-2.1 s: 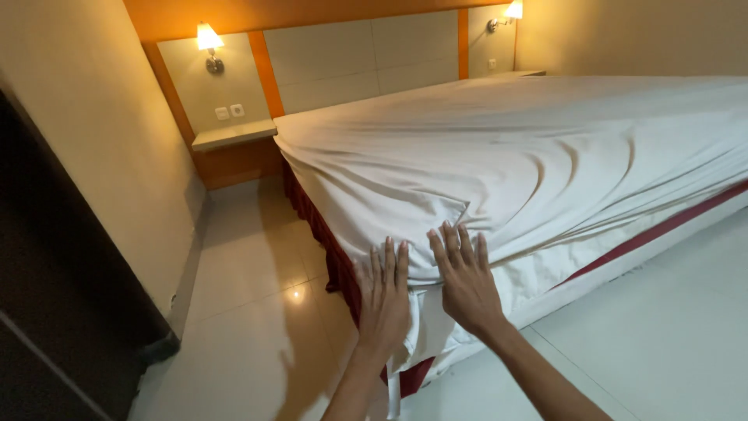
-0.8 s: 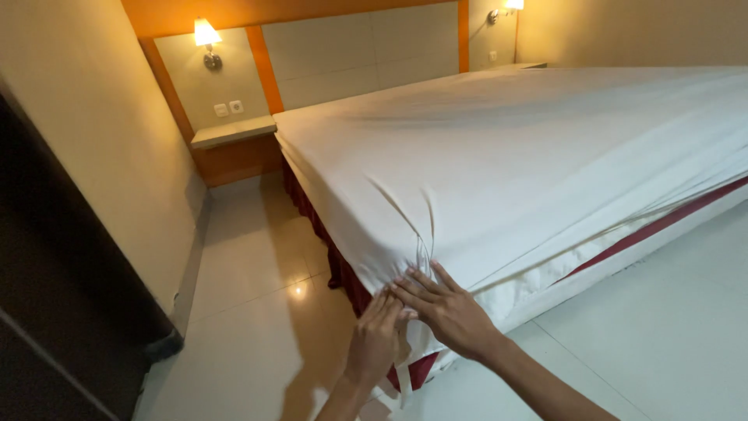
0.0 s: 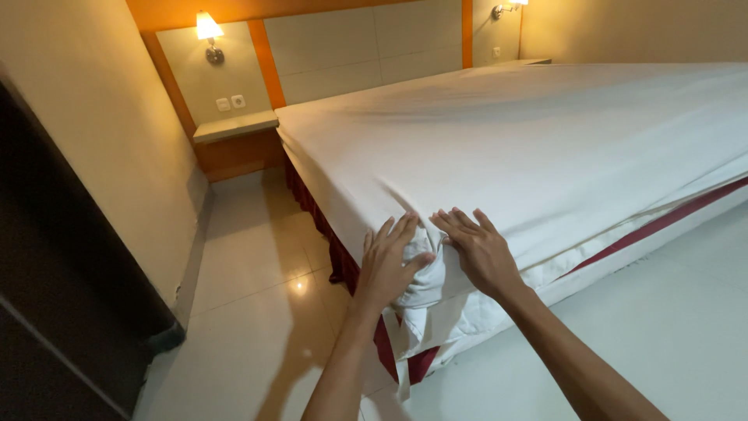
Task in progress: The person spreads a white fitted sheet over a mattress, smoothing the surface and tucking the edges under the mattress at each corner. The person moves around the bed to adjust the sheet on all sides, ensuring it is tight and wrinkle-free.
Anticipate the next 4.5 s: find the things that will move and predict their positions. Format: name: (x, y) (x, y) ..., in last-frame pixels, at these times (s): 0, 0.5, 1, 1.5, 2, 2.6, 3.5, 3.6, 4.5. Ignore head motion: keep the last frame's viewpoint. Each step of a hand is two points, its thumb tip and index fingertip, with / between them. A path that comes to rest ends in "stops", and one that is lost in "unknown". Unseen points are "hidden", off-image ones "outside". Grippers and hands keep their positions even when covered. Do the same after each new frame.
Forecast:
white fitted sheet: (497, 152) (489, 147) (485, 149) (485, 154) (489, 157) (494, 156) (490, 152) (489, 151) (481, 155)
left hand: (431, 252)/(413, 215) (389, 266)/(402, 239) (419, 313)/(433, 286) (426, 283)/(422, 253) (434, 274)/(433, 252) (431, 271)/(438, 259) (432, 273)/(435, 255) (428, 271)/(434, 252) (424, 269)/(433, 241)
right hand: (446, 239)/(434, 215) (453, 245)/(433, 224) (439, 303)/(438, 256) (456, 285)/(431, 251) (463, 286)/(444, 251) (449, 273)/(444, 239) (454, 276)/(439, 229) (450, 272)/(435, 222) (466, 270)/(443, 235)

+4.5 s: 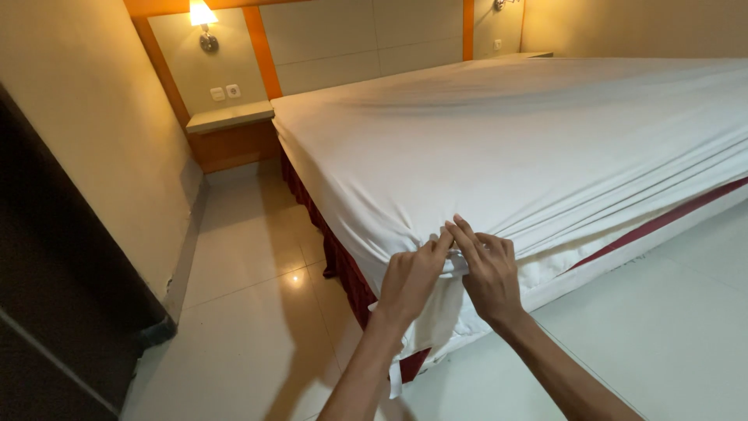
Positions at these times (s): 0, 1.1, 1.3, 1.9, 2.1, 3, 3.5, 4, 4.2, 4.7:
white fitted sheet: (494, 144) (483, 150) (479, 141) (477, 148) (480, 143) (491, 145) (496, 147) (496, 157) stops
left hand: (433, 259)/(444, 231) (431, 371)/(406, 333) (402, 308)/(371, 277) (398, 276)/(407, 246) (392, 279)/(407, 254) (389, 265)/(403, 232) (392, 278)/(404, 251) (440, 242)/(439, 215) (435, 238)/(441, 221) (427, 244)/(436, 228)
right hand: (475, 260)/(453, 224) (484, 343)/(462, 290) (465, 294)/(490, 242) (437, 264)/(417, 238) (439, 267)/(417, 263) (433, 250)/(414, 240) (432, 259)/(414, 254) (464, 233)/(451, 212) (464, 229)/(451, 214) (466, 234)/(451, 223)

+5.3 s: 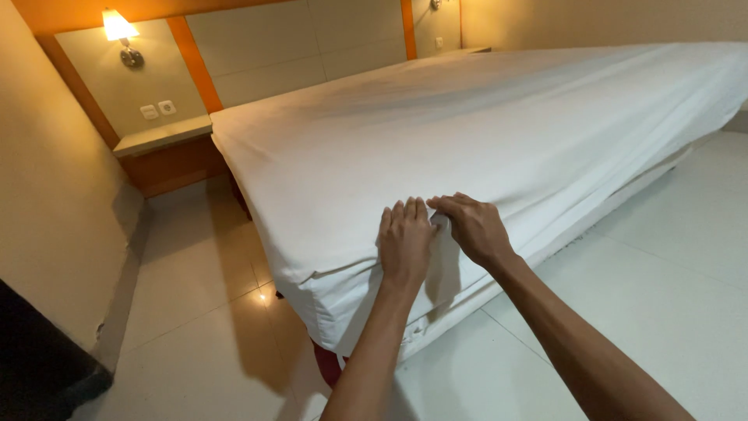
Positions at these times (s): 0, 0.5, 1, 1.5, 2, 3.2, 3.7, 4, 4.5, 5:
white fitted sheet: (438, 150) (435, 125) (411, 123) (411, 123) (411, 123) (411, 123) (414, 130) stops
left hand: (432, 228)/(419, 201) (429, 242)/(434, 209) (480, 170)/(463, 142) (603, 57)/(571, 48) outside (616, 142)/(588, 129) (604, 124)/(593, 105) (599, 122)/(584, 110) (599, 118)/(590, 115) (609, 109)/(606, 111)
right hand: (453, 211)/(431, 201) (458, 218)/(445, 207) (507, 139)/(500, 118) (660, 5)/(637, 8) outside (635, 97)/(613, 77) (615, 119)/(596, 103) (612, 104)/(591, 104) (621, 106)/(597, 100) (622, 105)/(601, 102)

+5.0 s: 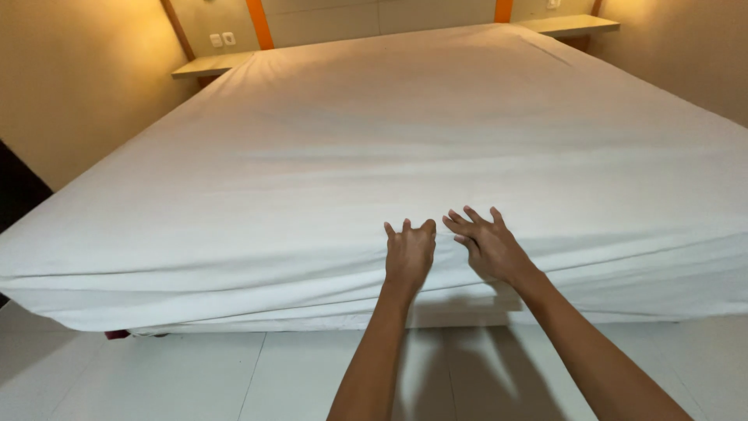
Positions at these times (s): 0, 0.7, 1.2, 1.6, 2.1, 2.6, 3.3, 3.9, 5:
white fitted sheet: (392, 143) (365, 153) (386, 152) (383, 148) (387, 156) (389, 143) (385, 157) (386, 156) (427, 148)
left hand: (431, 236)/(430, 236) (426, 286)/(444, 258) (441, 286)/(460, 264) (446, 285)/(444, 286) (432, 290)/(445, 254) (432, 321)/(450, 284) (452, 318)/(469, 283) (534, 307)/(559, 261) (640, 256)/(649, 210)
right hand: (460, 236)/(445, 219) (444, 254)/(437, 226) (453, 316)/(451, 237) (465, 308)/(468, 243) (501, 291)/(473, 258) (499, 318)/(465, 282) (570, 290)/(545, 240) (580, 295)/(562, 264) (664, 261)/(677, 220)

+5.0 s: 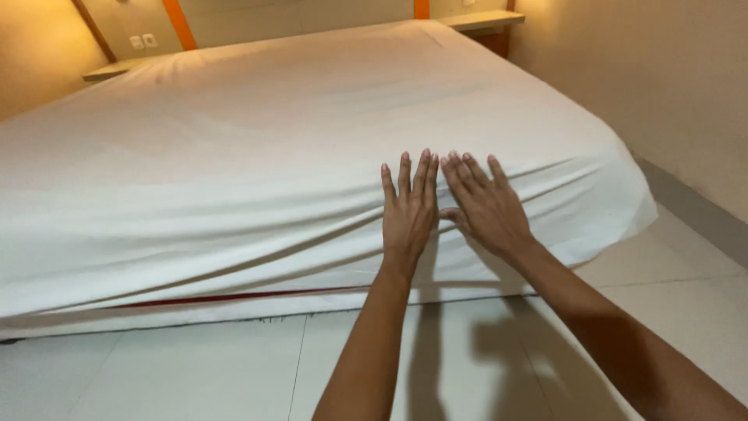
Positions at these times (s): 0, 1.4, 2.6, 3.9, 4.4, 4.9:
white fitted sheet: (321, 131) (304, 136) (354, 128) (322, 135) (292, 131) (254, 138)
left hand: (442, 208)/(434, 158) (433, 234)/(446, 194) (494, 200)/(520, 161) (397, 218)/(391, 183) (369, 226)/(384, 198) (352, 242)/(365, 213)
right hand: (441, 206)/(442, 162) (482, 208)/(448, 169) (551, 192)/(545, 158) (403, 219)/(405, 180) (394, 229)/(394, 204) (394, 233)/(365, 200)

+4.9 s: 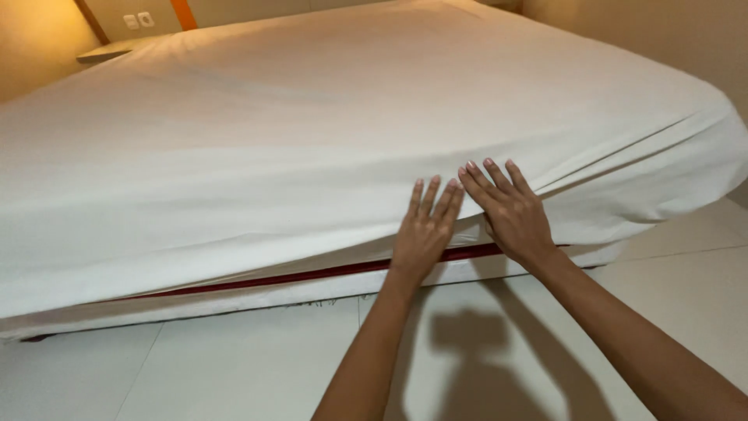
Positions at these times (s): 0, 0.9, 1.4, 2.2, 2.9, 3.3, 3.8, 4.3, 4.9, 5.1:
white fitted sheet: (339, 108) (295, 118) (307, 118) (230, 139) (200, 129) (214, 136) (241, 130) (238, 130) (217, 132) (204, 127)
left hand: (436, 218)/(456, 185) (356, 251)/(361, 225) (328, 257)/(299, 199) (278, 196)/(284, 172) (291, 196)/(294, 172) (294, 202)/(299, 175) (253, 197)/(263, 170) (239, 196)/(245, 165) (234, 196)/(231, 166) (232, 206)/(229, 176)
right hand: (492, 204)/(464, 170) (383, 246)/(383, 232) (330, 258)/(318, 203) (300, 189)/(289, 172) (309, 185)/(305, 167) (309, 197)/(296, 172) (277, 210)/(273, 172) (283, 200)/(274, 171) (249, 194)/(234, 164) (254, 201)/(231, 173)

